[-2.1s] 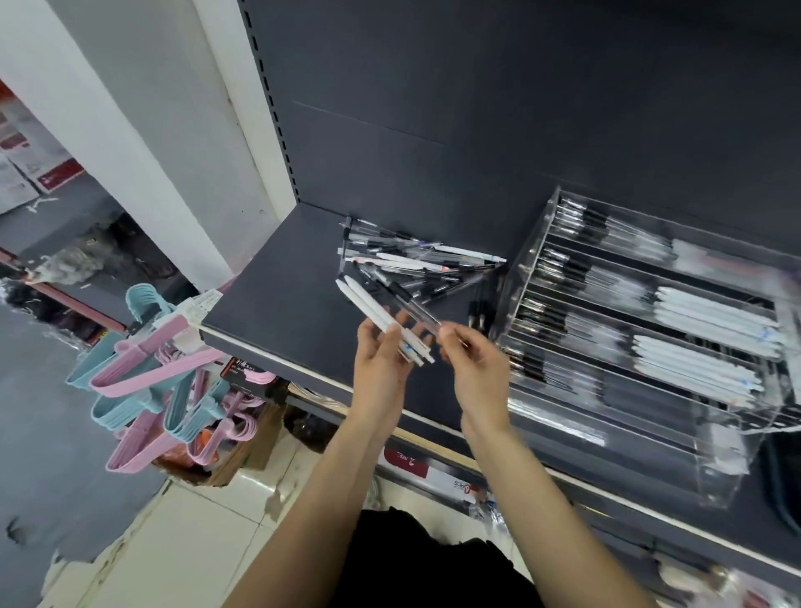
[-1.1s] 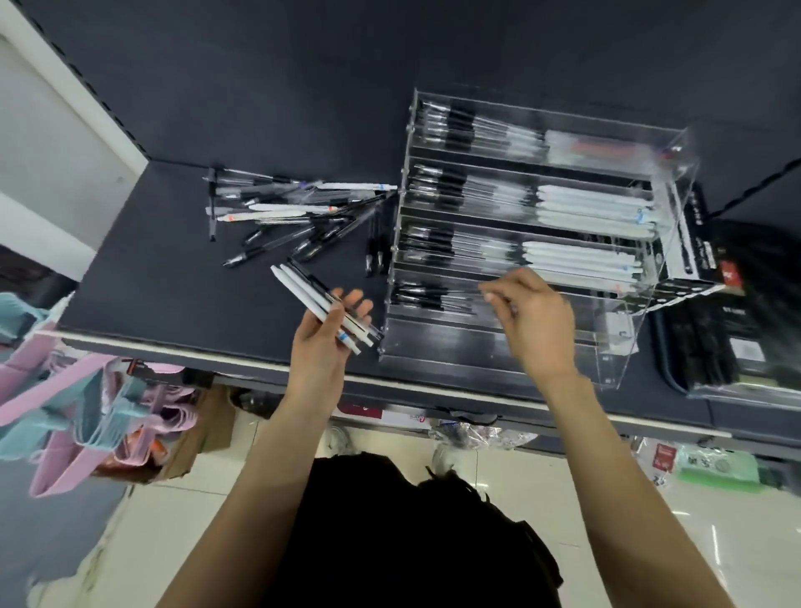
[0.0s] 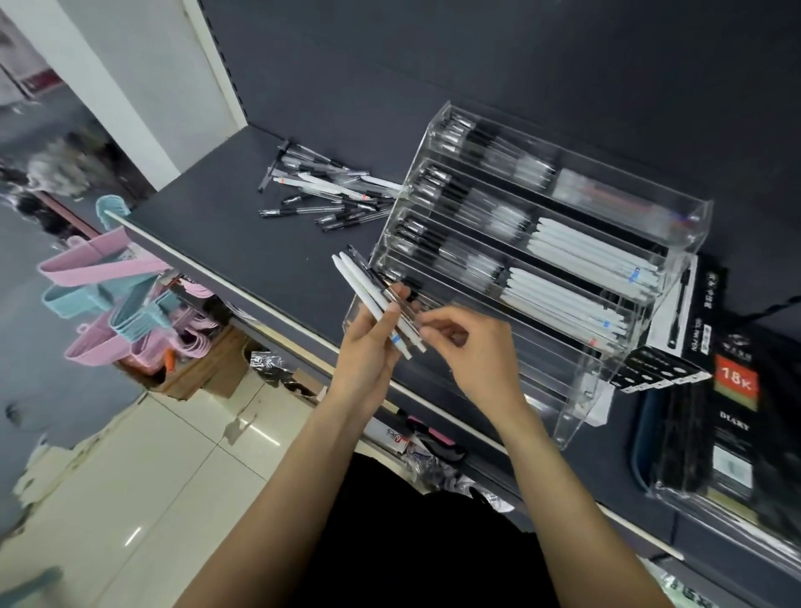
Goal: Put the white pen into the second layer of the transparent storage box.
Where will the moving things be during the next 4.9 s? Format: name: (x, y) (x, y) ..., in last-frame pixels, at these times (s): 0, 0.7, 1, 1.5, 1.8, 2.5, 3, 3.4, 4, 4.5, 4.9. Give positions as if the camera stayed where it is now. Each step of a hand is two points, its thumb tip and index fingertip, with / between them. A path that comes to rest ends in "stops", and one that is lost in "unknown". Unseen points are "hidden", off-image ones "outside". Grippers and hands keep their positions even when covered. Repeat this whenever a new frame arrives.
black-capped clear pen: (384, 290) (422, 288) hidden hidden hidden hidden hidden hidden hidden hidden hidden
white pen: (382, 301) (347, 307) (365, 303) (525, 335) (521, 362) stops
white pen: (370, 306) (338, 312) (355, 309) (426, 332) (415, 336) (497, 314) (531, 352) (532, 362) (533, 358) (512, 351) (510, 350)
left hand: (392, 306)/(405, 290) (356, 306)/(370, 289) (376, 304)/(390, 281) (446, 330)/(467, 324) (441, 332)/(459, 333) (520, 322)/(517, 323) (511, 348)/(508, 338) (514, 356)/(509, 352) (517, 359)/(518, 346) (484, 347)/(487, 336) (476, 326)/(484, 316)
right hand: (423, 331)/(419, 318) (481, 323)/(466, 314) (418, 319)/(413, 307) (557, 359)/(546, 343) (575, 365)/(546, 362) (537, 346)/(530, 328) (591, 371)/(562, 356) (589, 367)/(559, 357) (570, 351)/(553, 337) (548, 356)/(522, 340) (544, 351)/(526, 342)

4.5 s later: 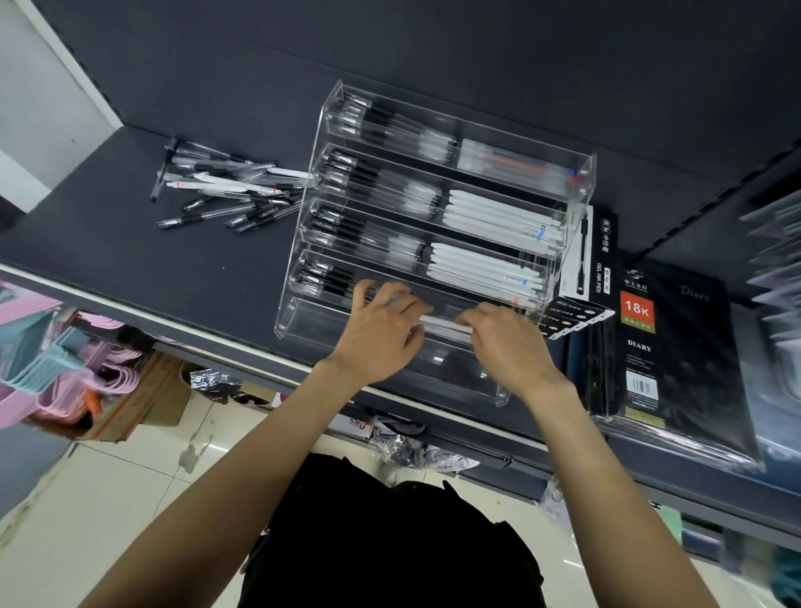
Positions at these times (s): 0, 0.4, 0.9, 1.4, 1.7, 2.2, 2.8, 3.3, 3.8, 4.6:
white pen: (232, 183) (232, 183) (232, 183) (232, 183) (232, 183) (226, 199) (167, 129) (174, 208) (155, 199) (149, 219)
white pen: (205, 187) (205, 187) (205, 187) (205, 187) (205, 187) (200, 202) (187, 183) (191, 187) (193, 196) (165, 229)
black-capped clear pen: (163, 170) (163, 170) (163, 170) (163, 170) (163, 170) (164, 165) (88, 105) (142, 191) (145, 190) (134, 204)
black-capped clear pen: hidden hidden hidden hidden hidden hidden (192, 207) (195, 169) (175, 230) (156, 224)
left hand: (419, 325)/(422, 313) (407, 307)/(415, 295) (375, 300)/(378, 290) (151, 231)/(165, 220) (146, 200)/(128, 185) (166, 195)/(162, 179) (91, 146)/(96, 151) (137, 195)/(138, 224) (143, 214)/(164, 212) (144, 232)/(174, 231)
right hand: (479, 323)/(455, 312) (475, 318)/(459, 312) (454, 308)/(443, 300) (254, 251)/(236, 237) (221, 216)/(214, 199) (230, 204)/(232, 185) (168, 160)/(181, 171) (190, 196)/(206, 195) (174, 189)/(179, 189) (155, 185)/(167, 195)

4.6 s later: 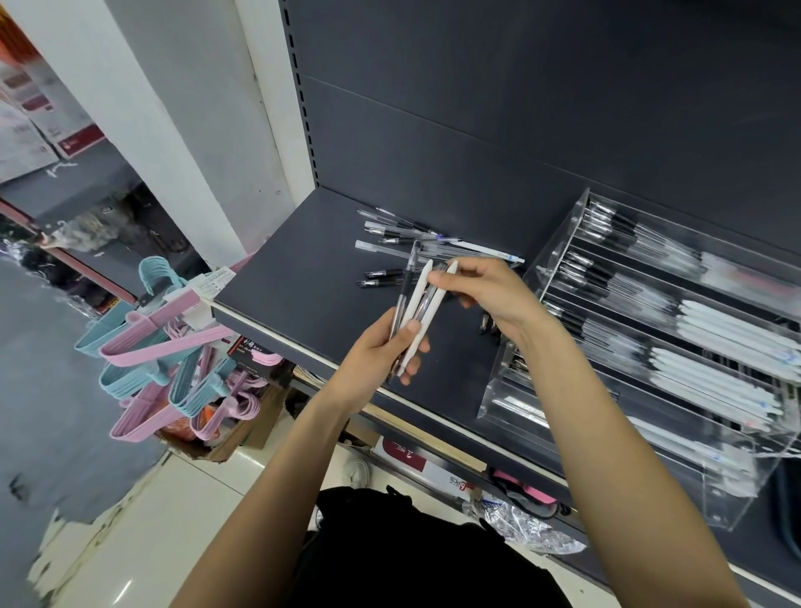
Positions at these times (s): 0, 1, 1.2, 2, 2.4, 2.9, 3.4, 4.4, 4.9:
white pen: (414, 305) (384, 279) (389, 296) (510, 375) (568, 428) (586, 422) (647, 423) (659, 411) (675, 418)
white pen: (428, 316) (394, 278) (400, 293) (688, 414) (657, 421) (655, 421) (662, 424) (675, 429) (675, 429)
black-capped clear pen: (405, 291) (373, 269) (384, 279) (503, 356) (558, 412) (583, 421) (630, 414) (565, 417) (586, 432)
black-capped clear pen: (422, 311) (361, 289) (370, 287) (512, 353) (571, 412) (596, 418) (643, 406) (578, 410) (613, 434)
left hand: (419, 320)/(429, 316) (389, 289)/(405, 293) (390, 309)/(406, 313) (518, 377)/(539, 381) (581, 429)/(606, 422) (604, 428)/(626, 423) (664, 429)/(680, 411) (575, 414)/(600, 410) (608, 435)/(629, 421)
right hand: (427, 276)/(428, 282) (398, 331)/(400, 335) (426, 313)/(426, 299) (693, 405)/(679, 372) (667, 427)/(657, 409) (678, 424)/(652, 413) (671, 448)/(676, 423) (730, 478)/(705, 453) (657, 458)/(647, 436)

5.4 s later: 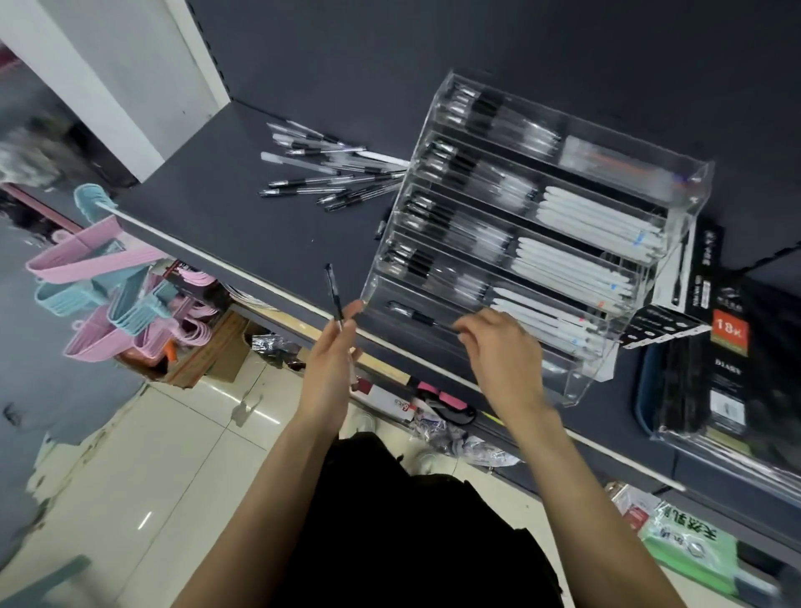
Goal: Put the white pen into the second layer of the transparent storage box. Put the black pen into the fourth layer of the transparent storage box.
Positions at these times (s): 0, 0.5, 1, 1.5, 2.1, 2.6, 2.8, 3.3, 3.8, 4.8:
black-capped clear pen: (337, 305) (322, 307) (399, 313) (411, 318) hidden hidden hidden hidden hidden hidden
black-capped clear pen: (425, 320) (414, 325) (410, 309) stops
bunch of black-capped clear pens: (323, 191) (323, 191) (323, 191) (323, 191) (323, 191) (331, 192) (332, 193) (308, 172) (284, 159) (271, 177)
left hand: (349, 321)/(363, 302) (339, 303)/(350, 294) (415, 311)/(409, 315) (408, 329)/(405, 318) (317, 248)/(326, 250) (305, 192)/(318, 168) (302, 194)/(307, 177) (288, 184)/(288, 186) (266, 143)/(278, 148) (261, 168)/(278, 181)
right hand: (461, 333)/(455, 324) (432, 323)/(419, 318) (461, 322)/(457, 309) (443, 330)/(439, 310) (355, 249)/(343, 235) (364, 199)/(357, 180) (361, 191)/(359, 182) (340, 189)/(334, 166) (288, 143)/(295, 135) (284, 142)/(294, 139)

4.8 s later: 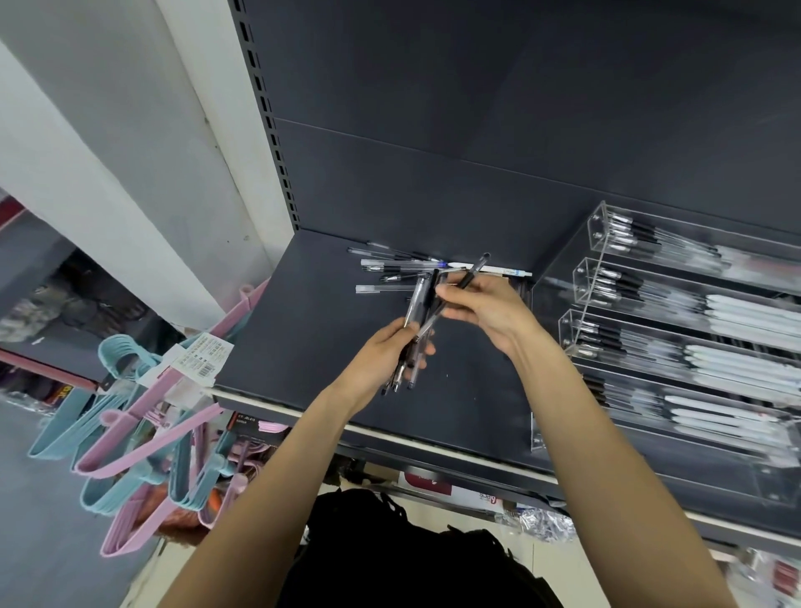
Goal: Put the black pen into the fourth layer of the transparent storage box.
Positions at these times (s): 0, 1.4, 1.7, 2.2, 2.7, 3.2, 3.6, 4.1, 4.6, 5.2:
bunch of black-capped clear pens: (419, 326) (404, 329) (402, 313) (357, 294) (393, 293) (453, 325) (550, 380) (595, 466) (538, 492) (551, 486)
black-capped clear pen: hidden hidden hidden (437, 251) (414, 289) (481, 328) (584, 380) (722, 438) (597, 431) hidden
left hand: (415, 322)/(433, 332) (406, 338)/(416, 339) (403, 332)/(411, 332) (370, 305)/(382, 298) (416, 309)/(424, 293) (467, 335)/(480, 323) (570, 382)/(575, 366) (618, 464)/(604, 436) (559, 491)/(541, 464) (561, 484)/(560, 459)
right hand: (437, 290)/(439, 283) (400, 289)/(408, 293) (421, 283)/(428, 283) (477, 274)/(486, 273) (438, 320)/(444, 316) (492, 353)/(503, 343) (603, 413)/(619, 409) (757, 459)/(763, 451) (642, 459)/(642, 451) (638, 462)/(617, 451)

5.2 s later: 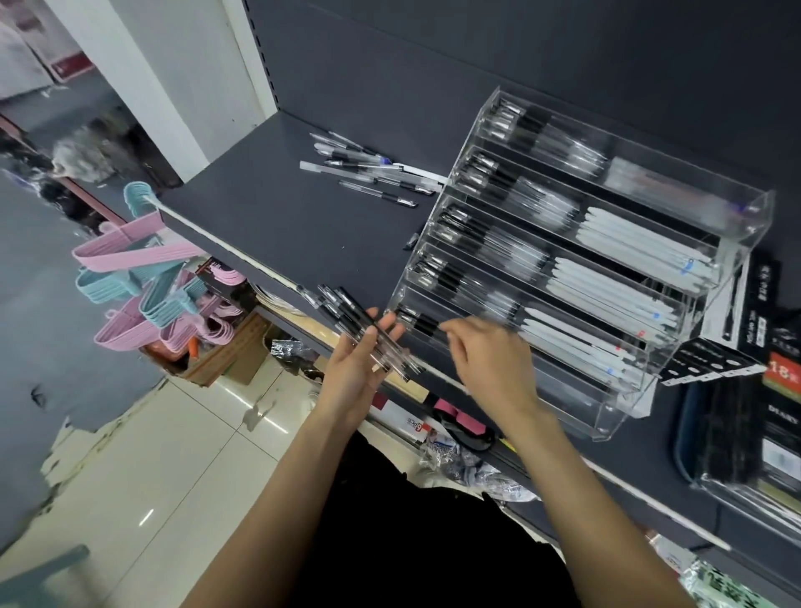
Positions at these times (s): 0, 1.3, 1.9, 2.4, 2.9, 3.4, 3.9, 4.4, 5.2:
bunch of black-capped clear pens: (363, 330) (356, 316) (387, 308) (351, 321) (364, 315) (346, 311) (367, 330) (449, 333) hidden
black-capped clear pen: hidden (366, 315) (398, 306) (441, 320) hidden hidden hidden hidden hidden
black-capped clear pen: hidden hidden hidden hidden (377, 323) (439, 332) (426, 320) hidden hidden
left hand: (373, 331)/(382, 313) (373, 315)/(382, 301) (411, 319)/(426, 302) (364, 322)/(384, 316) (373, 314)/(395, 301) (356, 305)/(373, 295) (394, 328)/(387, 319) (377, 314)/(369, 295) (312, 222)/(317, 218)
right hand: (452, 336)/(442, 327) (483, 360)/(471, 354) (422, 344)/(420, 327) (484, 361)/(477, 351) (395, 340)/(393, 332) (465, 352)/(468, 345) (440, 337)/(450, 333) (491, 359)/(487, 349) (350, 269)/(342, 260)

